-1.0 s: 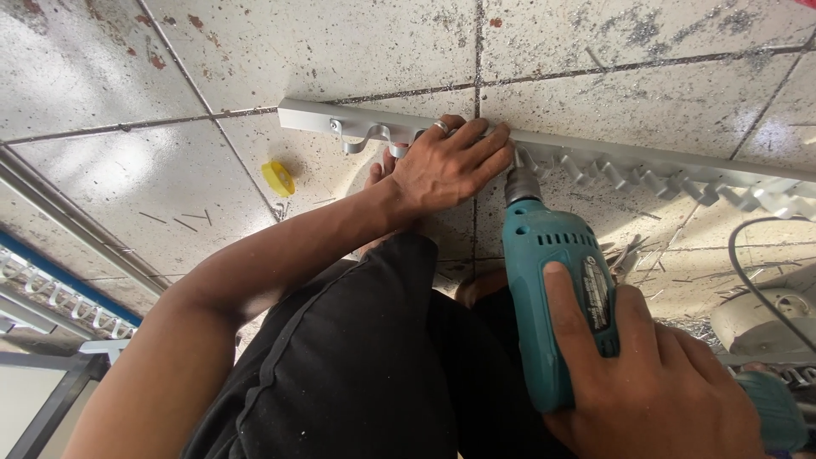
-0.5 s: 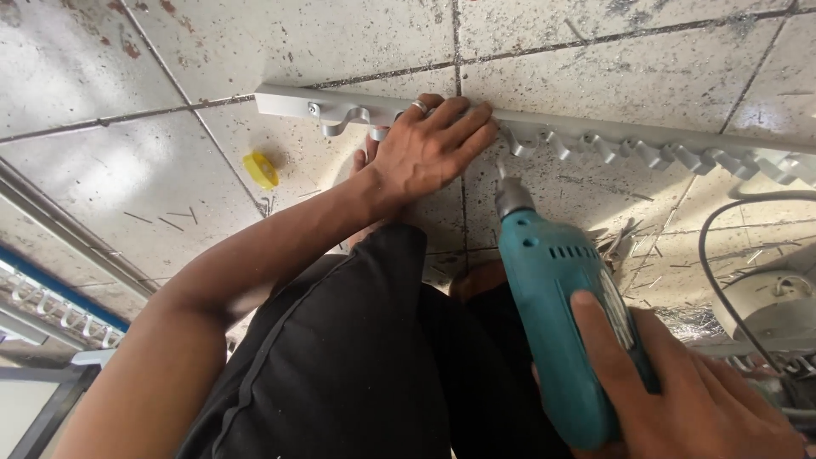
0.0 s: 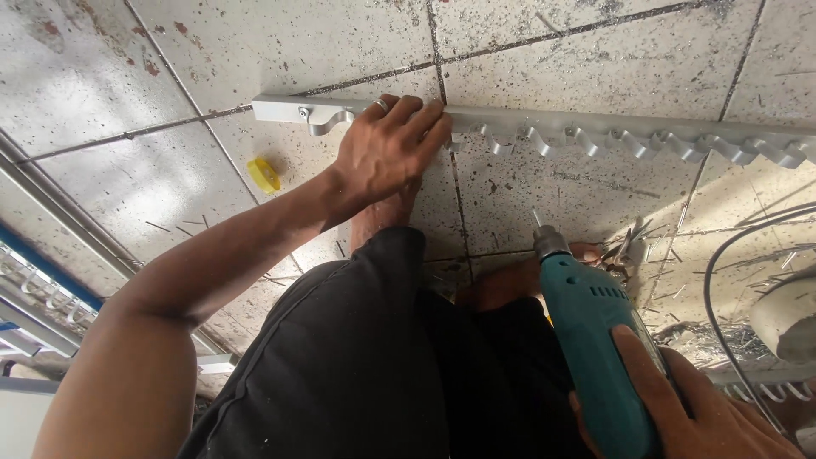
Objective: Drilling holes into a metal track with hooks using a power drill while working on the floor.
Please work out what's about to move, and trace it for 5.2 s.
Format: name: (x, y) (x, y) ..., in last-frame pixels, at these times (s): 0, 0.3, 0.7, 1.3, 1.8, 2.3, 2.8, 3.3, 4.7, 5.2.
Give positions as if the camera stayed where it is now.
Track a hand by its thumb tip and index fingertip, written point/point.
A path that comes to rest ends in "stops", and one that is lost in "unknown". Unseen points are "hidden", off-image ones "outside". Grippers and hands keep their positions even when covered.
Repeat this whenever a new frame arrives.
teal power drill: (597, 338) (592, 337) (595, 323) (585, 286) (579, 279) (567, 277) (560, 272) (565, 272) (567, 319) (531, 280)
metal track with hooks: (535, 125) (593, 129) (608, 139) (597, 138) (594, 136) (584, 136) (582, 131) (583, 133) (579, 129) (574, 129)
left hand: (440, 124)/(444, 116) (511, 130)/(498, 128) (488, 142)/(508, 121) (499, 144)/(511, 130) (497, 146)/(511, 129) (495, 145)/(506, 129) (491, 148)/(506, 131) (489, 150)/(505, 132) (440, 137)/(443, 114) (448, 141)/(456, 126)
right hand: (613, 447)/(622, 337) (614, 444)/(623, 334) (602, 410)/(632, 309) (591, 380)/(629, 279) (589, 366)/(625, 271) (575, 364)/(587, 263) (565, 351)/(571, 259) (559, 356)/(578, 251) (607, 436)/(593, 315) (552, 383)/(556, 275)

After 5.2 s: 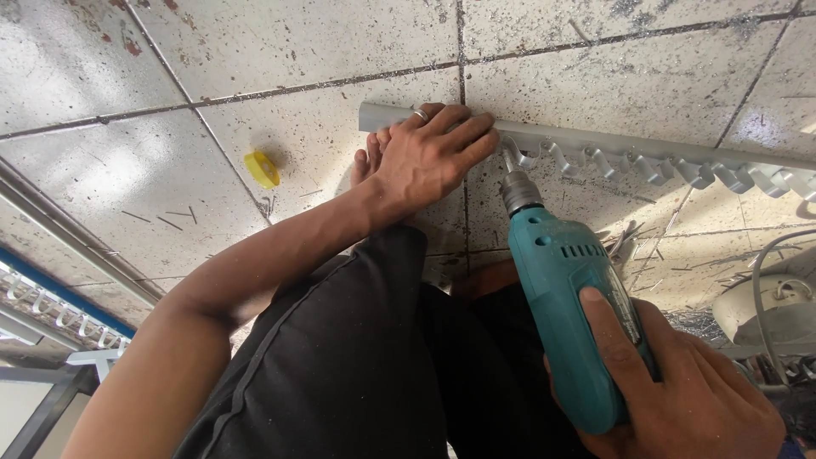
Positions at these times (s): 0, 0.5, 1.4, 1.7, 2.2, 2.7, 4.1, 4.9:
teal power drill: (565, 296) (562, 288) (544, 288) (550, 279) (550, 277) (568, 310) (533, 275) (508, 282)
metal track with hooks: (615, 147) (614, 147) (607, 145) (604, 139) (604, 142) (619, 147) (599, 141) (614, 137)
left hand: (479, 146)/(491, 133) (478, 144)/(491, 135) (477, 151)/(493, 136) (481, 152)/(495, 135) (480, 151)/(496, 137) (476, 148)/(489, 137) (435, 136)/(451, 120) (442, 139)/(459, 117)
right hand: (580, 395)/(596, 296) (574, 387)/(591, 287) (596, 316)/(530, 268) (598, 327)/(542, 267) (578, 348)/(553, 262) (634, 411)/(584, 306) (563, 385)/(545, 271) (547, 322)/(499, 262)

